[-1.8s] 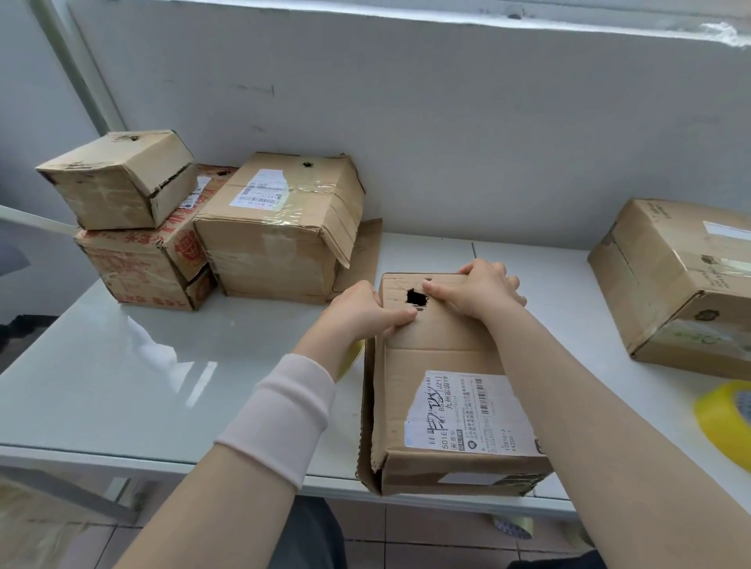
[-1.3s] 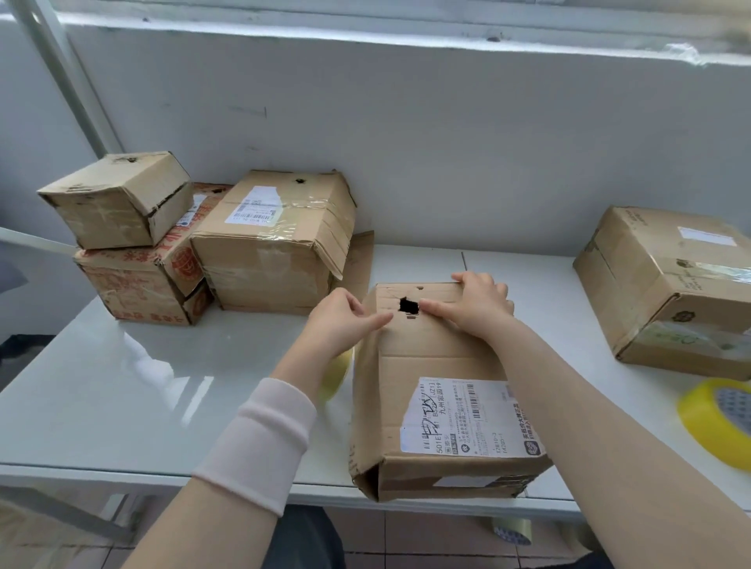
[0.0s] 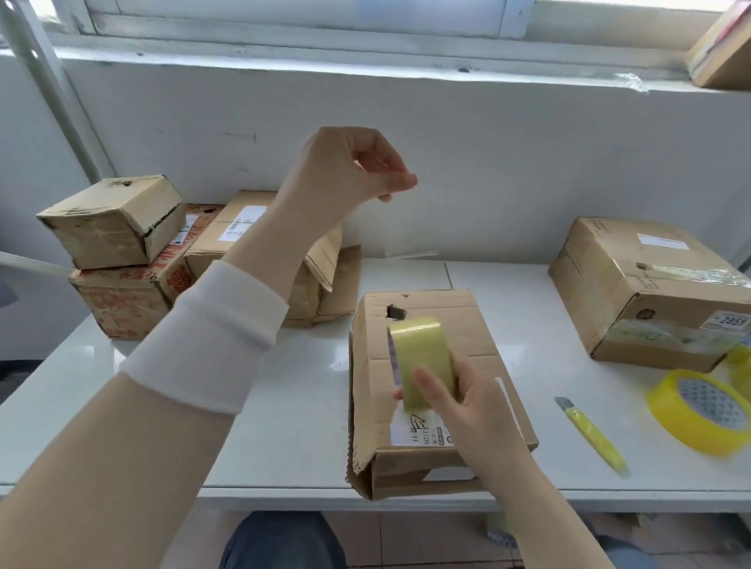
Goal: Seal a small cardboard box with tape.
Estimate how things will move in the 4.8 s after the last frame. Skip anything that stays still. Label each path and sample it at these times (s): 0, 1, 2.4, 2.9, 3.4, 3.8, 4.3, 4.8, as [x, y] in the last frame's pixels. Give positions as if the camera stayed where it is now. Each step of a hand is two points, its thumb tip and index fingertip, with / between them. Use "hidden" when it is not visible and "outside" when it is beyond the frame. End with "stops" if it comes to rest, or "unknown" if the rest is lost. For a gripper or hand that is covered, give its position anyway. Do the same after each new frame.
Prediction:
small cardboard box with white label and torn hole: [434, 393] [421, 397] [437, 390] [439, 391] [434, 356] [434, 348] [435, 350] [434, 343]
pale yellowish roll of clear tape: [421, 361] [422, 362] [452, 459] [443, 521] [440, 446] [440, 436] [441, 436] [436, 426]
left hand: [421, 179]/[406, 175] [394, 289]/[385, 296] [410, 285]/[402, 295] [408, 285]/[401, 300] [416, 288]/[411, 263] [437, 303]/[425, 269] [464, 364]/[468, 323] [424, 287]/[411, 258]
right hand: [415, 374]/[402, 359] [419, 316]/[402, 335] [456, 447]/[440, 429] [430, 477]/[427, 486] [428, 409]/[425, 419] [430, 398]/[427, 411] [434, 397]/[428, 409] [430, 389]/[427, 400]

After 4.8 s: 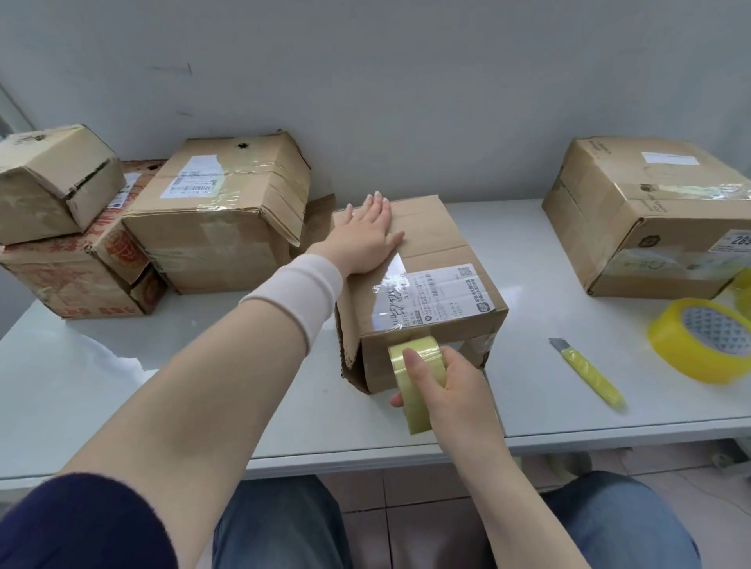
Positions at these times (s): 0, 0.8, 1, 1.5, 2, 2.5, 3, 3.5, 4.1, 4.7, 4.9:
pale yellowish roll of clear tape: [419, 382] [429, 455] [427, 443] [430, 433] [432, 436] [431, 441] [431, 442] [427, 452] [446, 374] [327, 348] [340, 355]
yellow utility knife: [588, 373] [588, 373] [588, 373] [588, 373] [581, 344] [456, 356] [443, 347] [549, 384] [572, 414] stops
left hand: [401, 232]/[385, 201] [428, 303]/[429, 260] [397, 301]/[398, 294] [418, 373]/[416, 369] [407, 363]/[409, 365] [400, 360]/[416, 378] [399, 359]/[417, 379] [398, 371]/[414, 394] [430, 297]/[429, 292] [295, 265]/[299, 265] [315, 272]/[317, 272]
right hand: [407, 345]/[404, 357] [428, 406]/[420, 425] [431, 409]/[416, 428] [521, 390]/[519, 386] [587, 352]/[593, 346] [458, 359]/[450, 345] [452, 345]/[443, 336] [546, 386]/[545, 377] [438, 415]/[428, 395] [405, 343]/[400, 313] [411, 360]/[403, 314]

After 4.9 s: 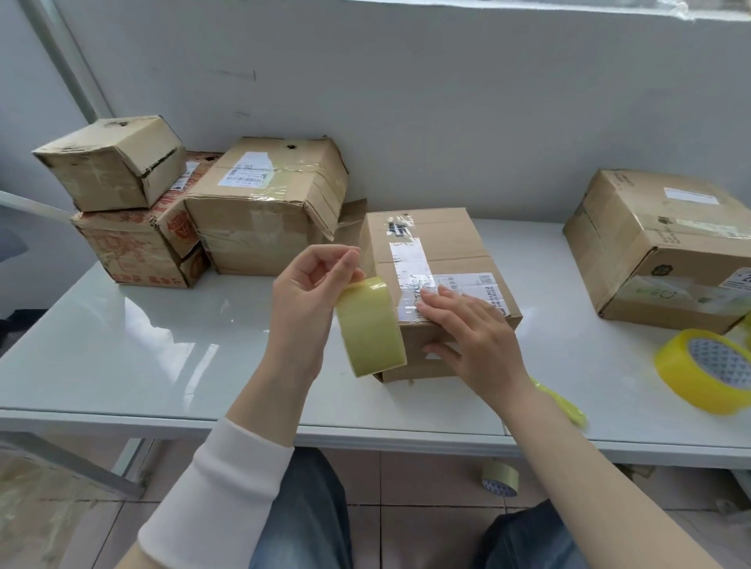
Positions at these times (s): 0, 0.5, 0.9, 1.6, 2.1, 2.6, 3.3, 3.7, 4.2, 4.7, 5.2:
small cardboard box with white label and torn hole: [434, 291] [441, 322] [429, 319] [429, 319] [429, 319] [418, 322] [416, 303] [422, 304] [429, 316] stops
pale yellowish roll of clear tape: [370, 327] [392, 320] [429, 291] [438, 269] [427, 273] [403, 266] [403, 265] [403, 264] [403, 265] [402, 262] [420, 285]
left hand: [358, 254]/[358, 255] [380, 243]/[384, 237] [406, 212]/[399, 217] [413, 157]/[410, 172] [380, 182]/[379, 195] [378, 231]/[370, 238] [366, 217]/[369, 218] [392, 227]/[386, 222] [393, 233]/[395, 239] [392, 226]/[388, 240] [393, 228]/[388, 239]
right hand: [426, 351]/[423, 308] [435, 383]/[428, 343] [414, 322]/[420, 311] [434, 270]/[427, 267] [436, 225]/[418, 248] [398, 222]/[392, 249] [395, 223]/[392, 248] [394, 221]/[390, 247] [394, 222]/[392, 246] [396, 255]/[387, 263] [422, 285]/[406, 292]

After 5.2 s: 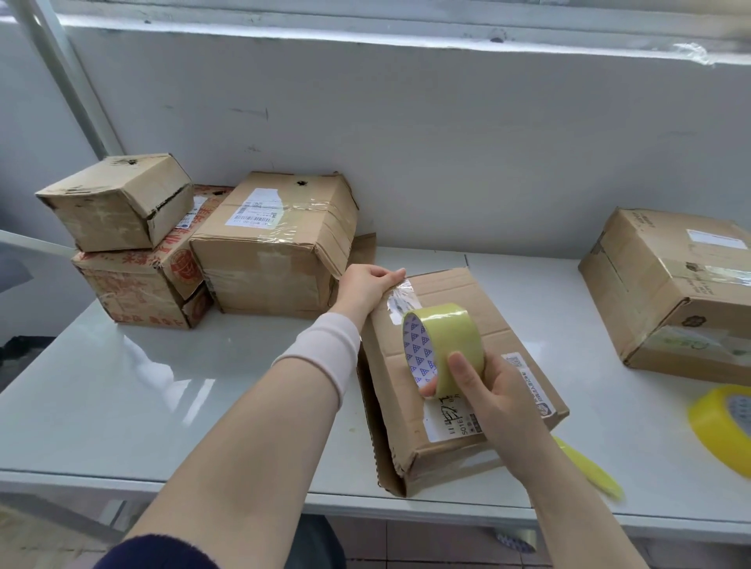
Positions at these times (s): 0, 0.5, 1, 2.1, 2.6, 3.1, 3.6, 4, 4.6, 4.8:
small cardboard box with white label and torn hole: [452, 378] [452, 379] [461, 387] [440, 346] [439, 341] [436, 333] [450, 330] [453, 330] [451, 380] [457, 389]
pale yellowish roll of clear tape: [442, 351] [505, 478] [489, 515] [422, 229] [431, 254] [458, 331] [456, 393] [465, 385] [417, 272] [411, 278]
left hand: [406, 271]/[400, 282] [405, 269]/[398, 278] [414, 275]/[402, 263] [373, 240]/[383, 242] [371, 235]/[385, 238] [368, 233]/[384, 235] [362, 235]/[378, 222] [413, 331]/[394, 260] [378, 273]/[386, 291] [373, 292]/[373, 293]
right hand: [447, 355]/[426, 355] [520, 431]/[487, 437] [471, 469]/[477, 501] [425, 223]/[412, 239] [449, 235]/[428, 244] [467, 283]/[441, 300] [451, 377]/[434, 361] [463, 364]/[441, 349] [424, 276]/[417, 276] [406, 283]/[407, 280]

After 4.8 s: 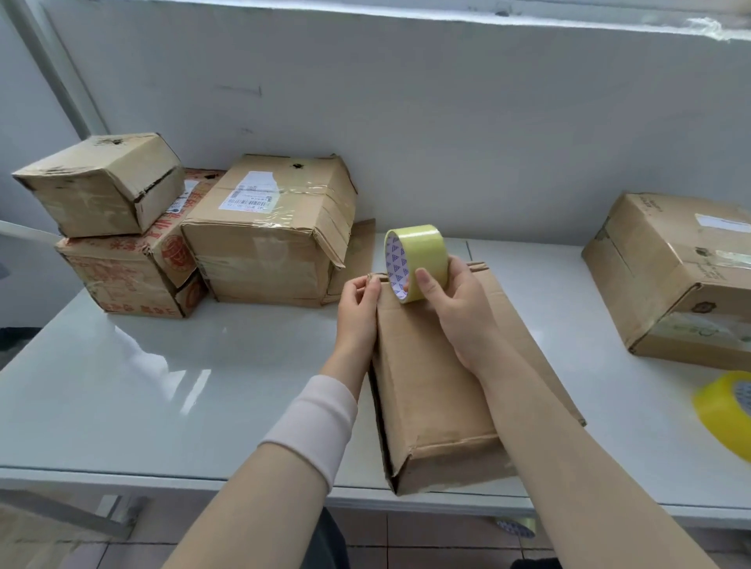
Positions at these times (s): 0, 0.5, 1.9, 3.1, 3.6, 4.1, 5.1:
small cardboard box with white label and torn hole: [464, 378] [467, 377] [471, 372] [477, 368] [447, 311] [444, 305] [456, 303]
pale yellowish roll of clear tape: [417, 263] [425, 288] [505, 498] [527, 453] [424, 185] [432, 200] [464, 359]
left hand: [375, 279]/[376, 280] [375, 273]/[385, 278] [379, 277]/[386, 284] [442, 380]/[437, 341] [390, 218]/[373, 213] [381, 228]/[374, 205] [448, 247]/[448, 199]
right hand: [412, 269]/[413, 266] [412, 300]/[416, 294] [524, 479]/[489, 455] [554, 405]/[510, 407] [433, 179]/[417, 190] [432, 184]/[428, 197] [463, 332]/[448, 334]

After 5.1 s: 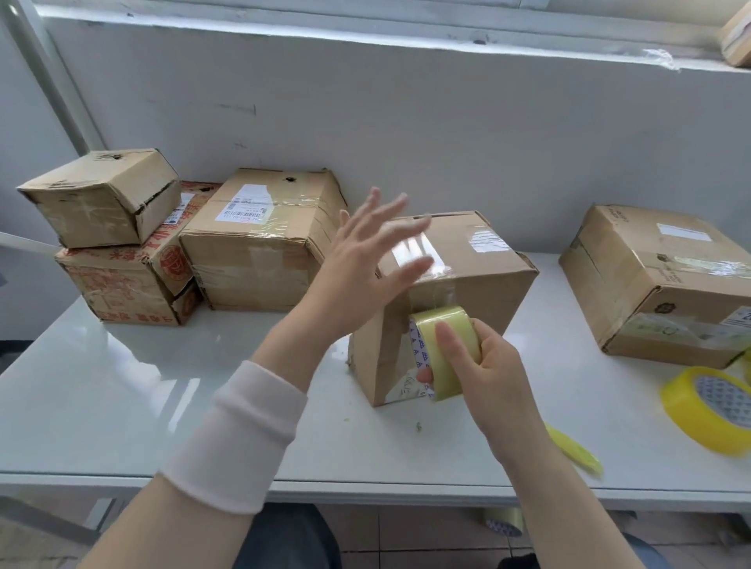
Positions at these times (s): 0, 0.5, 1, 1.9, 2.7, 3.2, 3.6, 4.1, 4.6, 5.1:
small cardboard box with white label and torn hole: [437, 303] [444, 302] [441, 314] [427, 358] [423, 354] [436, 360] [438, 332] [448, 342] stops
pale yellowish roll of clear tape: [445, 352] [443, 352] [441, 318] [390, 290] [457, 406] [454, 483] [439, 433] [441, 449] stops
yellow utility knife: [573, 449] [573, 449] [573, 449] [573, 449] [573, 449] [573, 449] [573, 449] [573, 449] [573, 449] [578, 417]
left hand: [429, 253]/[429, 210] [412, 309]/[362, 258] [390, 283]/[355, 276] [354, 295]/[331, 280] [354, 292]/[329, 279] [402, 298]/[376, 277] [447, 328]/[431, 281] [428, 296]/[415, 286] [432, 395]/[431, 397] [423, 388]/[429, 399]
right hand: [442, 327]/[430, 331] [437, 364]/[424, 368] [452, 311]/[426, 309] [397, 279]/[384, 295] [480, 377]/[452, 383] [444, 444]/[445, 466] [434, 421]/[423, 427] [438, 417]/[425, 422] [497, 437]/[486, 433] [570, 417]/[581, 414]

